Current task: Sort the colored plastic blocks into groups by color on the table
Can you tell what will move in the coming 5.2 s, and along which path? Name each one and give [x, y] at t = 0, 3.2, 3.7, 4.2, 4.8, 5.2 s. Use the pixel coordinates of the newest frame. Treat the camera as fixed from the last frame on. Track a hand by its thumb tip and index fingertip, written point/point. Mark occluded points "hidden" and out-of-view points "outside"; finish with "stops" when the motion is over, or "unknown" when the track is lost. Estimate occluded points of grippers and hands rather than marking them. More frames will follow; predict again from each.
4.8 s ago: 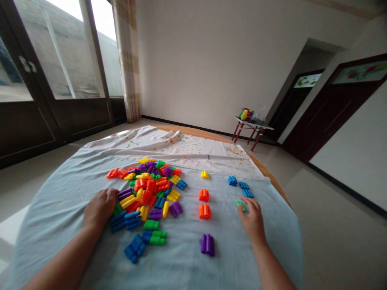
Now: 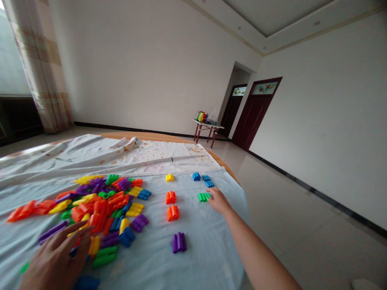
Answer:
short purple block: [139, 223] [181, 214] [195, 229] [187, 236] [181, 241] [174, 242]
left hand: [86, 239]/[91, 232] [48, 226]/[53, 221] unknown
right hand: [211, 198]/[205, 190] [185, 222]/[176, 207] [201, 236]/[188, 223] [191, 246]/[179, 227] [182, 256]/[173, 230] [175, 251]/[167, 226]

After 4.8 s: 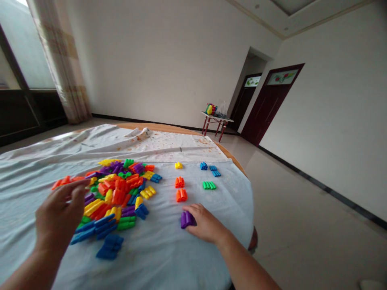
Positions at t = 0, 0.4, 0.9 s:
short purple block: [188, 217] [181, 217] [178, 219]
left hand: [84, 188]/[88, 182] [68, 199]/[74, 195] [78, 199]/[84, 196]
right hand: [188, 229]/[181, 208] [183, 224]/[176, 204] [97, 244]/[96, 223]

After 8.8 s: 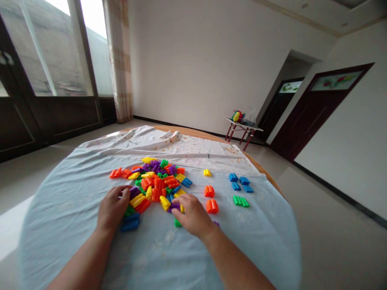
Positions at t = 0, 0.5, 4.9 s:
right hand: [173, 210]/[170, 204] [148, 204]/[143, 192] [220, 236]/[213, 214]

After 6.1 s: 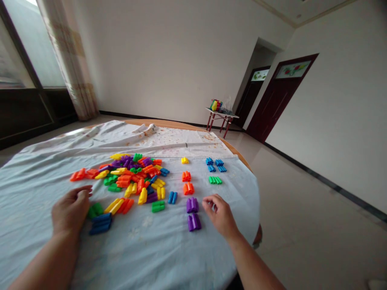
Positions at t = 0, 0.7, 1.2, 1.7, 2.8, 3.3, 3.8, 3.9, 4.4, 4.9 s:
yellow block: [143, 197] [143, 197] [143, 197] [141, 202] [188, 164] [184, 167] stops
bunch of green, yellow, orange and blue blocks: [108, 213] [108, 213] [108, 213] [108, 213] [108, 213] [108, 213] [108, 213] [108, 213] [108, 213] [98, 219]
right hand: [205, 204]/[203, 203] [209, 197]/[207, 199] [168, 198]/[164, 194] [140, 205]/[138, 199] [191, 167]/[185, 160] [187, 170]/[183, 164] [191, 169]/[188, 165] [193, 172]/[190, 168] [195, 175]/[192, 173] [87, 226]/[93, 211]

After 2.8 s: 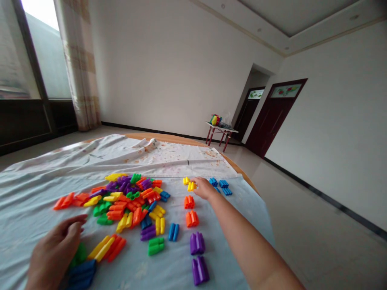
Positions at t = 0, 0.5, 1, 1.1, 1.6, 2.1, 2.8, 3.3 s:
bunch of green, yellow, orange and blue blocks: [96, 257] [96, 257] [96, 257] [96, 257] [96, 257] [82, 267] [126, 240] [132, 236]
right hand: [195, 190]/[189, 182] [191, 193]/[186, 185] [195, 192]/[192, 187] [197, 196]/[194, 191] [199, 200]/[196, 196] [66, 282]/[76, 256] [116, 243]/[118, 231] [119, 214]/[120, 201]

